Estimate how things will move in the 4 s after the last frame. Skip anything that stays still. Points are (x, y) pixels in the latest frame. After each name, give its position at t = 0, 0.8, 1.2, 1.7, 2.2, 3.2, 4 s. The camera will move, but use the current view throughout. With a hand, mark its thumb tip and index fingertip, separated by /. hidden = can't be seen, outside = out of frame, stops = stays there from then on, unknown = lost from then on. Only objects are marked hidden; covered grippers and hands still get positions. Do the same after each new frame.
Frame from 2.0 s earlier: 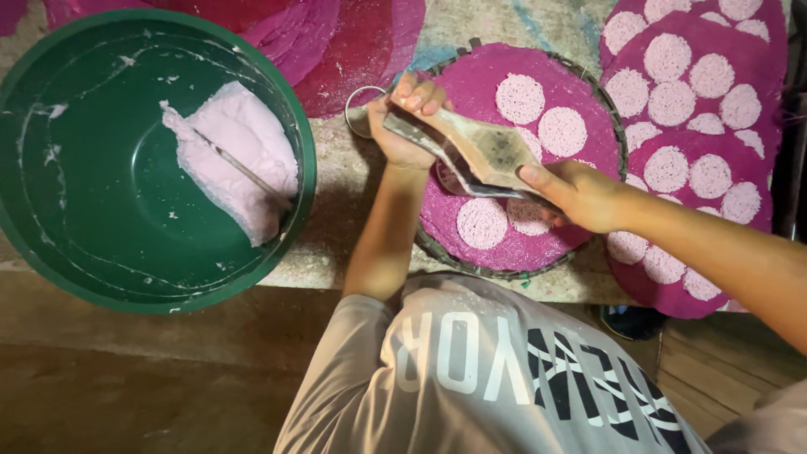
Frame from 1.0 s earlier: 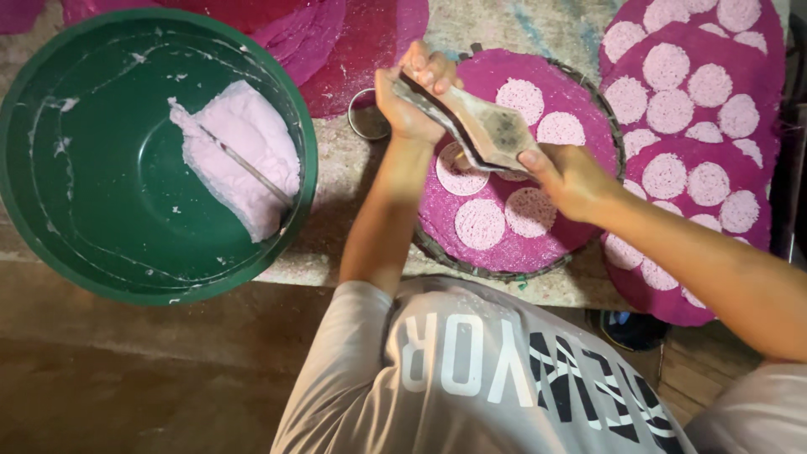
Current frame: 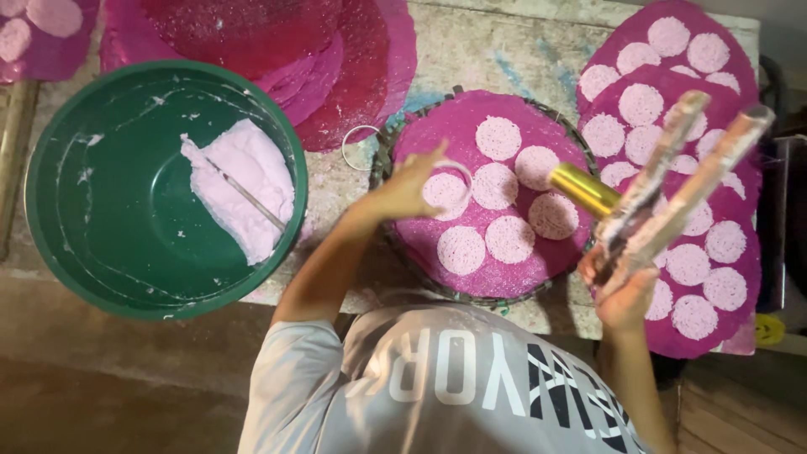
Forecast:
wooden dough press with brass cylinder: (643, 221) (473, 359) (319, 442) (95, 311) (25, 296) (78, 278) (97, 267)
thin white ring mold: (446, 188) (444, 153) stops
metal spatula: (248, 197) (248, 197) (248, 197) (236, 178) (222, 157) (240, 222) (159, 253)
left hand: (442, 214)/(443, 138) (473, 384)/(485, 355) (289, 414)/(300, 391) (140, 338)/(134, 312) (70, 275)/outside (101, 282)/(18, 238) (139, 274)/(65, 231)
right hand: (661, 278)/(612, 237) (529, 391)/(542, 317) outside/(400, 414) (151, 203)/(90, 189) (220, 175)/(222, 167) (217, 239)/(225, 230) (136, 297)/(133, 290)

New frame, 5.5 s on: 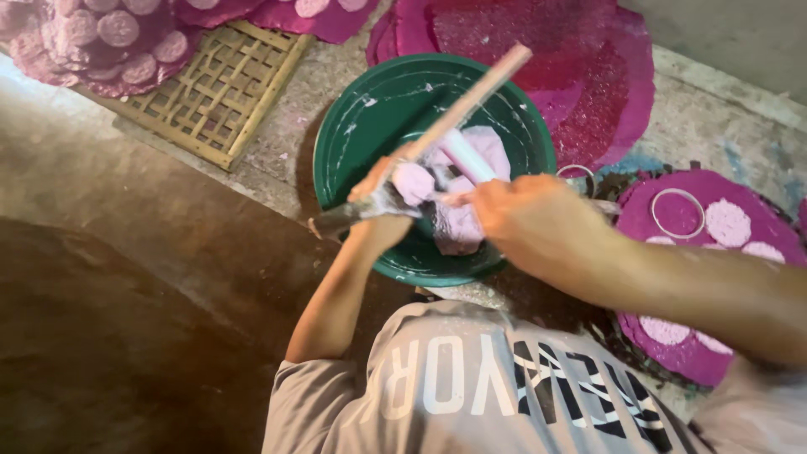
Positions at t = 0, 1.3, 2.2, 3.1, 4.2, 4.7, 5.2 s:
wooden dough press with brass cylinder: (406, 179) (474, 152) (788, 339) outside (730, 236) (719, 230) (701, 218)
metal spatula: (454, 197) hidden (492, 187) stops
round magenta mesh mat with dough discs: (709, 271) (709, 271) (709, 271) (671, 274) (754, 233) stops
round dark woven tray: (696, 275) (696, 275) (696, 275) (666, 278) (694, 279) stops
left hand: (419, 187)/(405, 143) (473, 201)/(485, 179) (712, 352)/(742, 313) (574, 248)/(581, 213) (637, 163)/(649, 157) (629, 164)/(637, 164) (627, 141)/(639, 145)
right hand: (511, 219)/(505, 209) (565, 157)/(589, 103) outside (797, 380)/(762, 326) (770, 278)/(727, 320) (744, 261)/(734, 327) (720, 260)/(698, 296)

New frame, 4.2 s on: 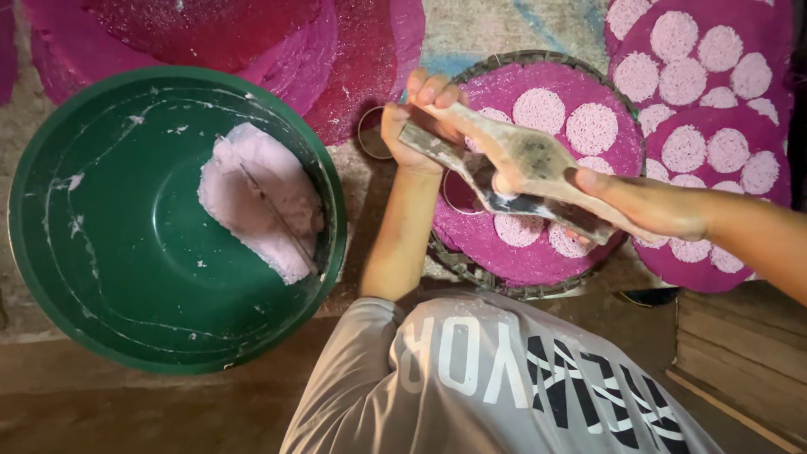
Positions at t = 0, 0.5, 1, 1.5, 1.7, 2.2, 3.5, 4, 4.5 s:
wooden dough press with brass cylinder: (523, 168) (511, 163) (490, 155) (494, 147) (497, 140) (618, 145) (331, 74) stops
thin white ring mold: (468, 188) (468, 188) (468, 188) (468, 188) (468, 188) (467, 183) (382, 128) (382, 128) hidden
round magenta mesh mat with dough discs: (537, 170) (537, 170) (537, 170) (537, 170) (537, 170) (537, 170) (543, 172) (549, 182) (545, 196)
left hand: (402, 108)/(411, 93) (403, 98)/(410, 95) (382, 75)/(395, 78) (386, 70)/(405, 69) (383, 68)/(400, 71) (469, 217)/(454, 135) (435, 195)/(431, 164) (440, 152)/(422, 115) (429, 141)/(422, 131)
right hand: (581, 175)/(566, 212) (550, 175)/(569, 236) (531, 178)/(532, 210) (542, 158)/(540, 196) (541, 158)/(545, 195) (658, 211)/(589, 198) (615, 137)/(626, 123) (629, 200)/(645, 191) (629, 168)/(646, 158)

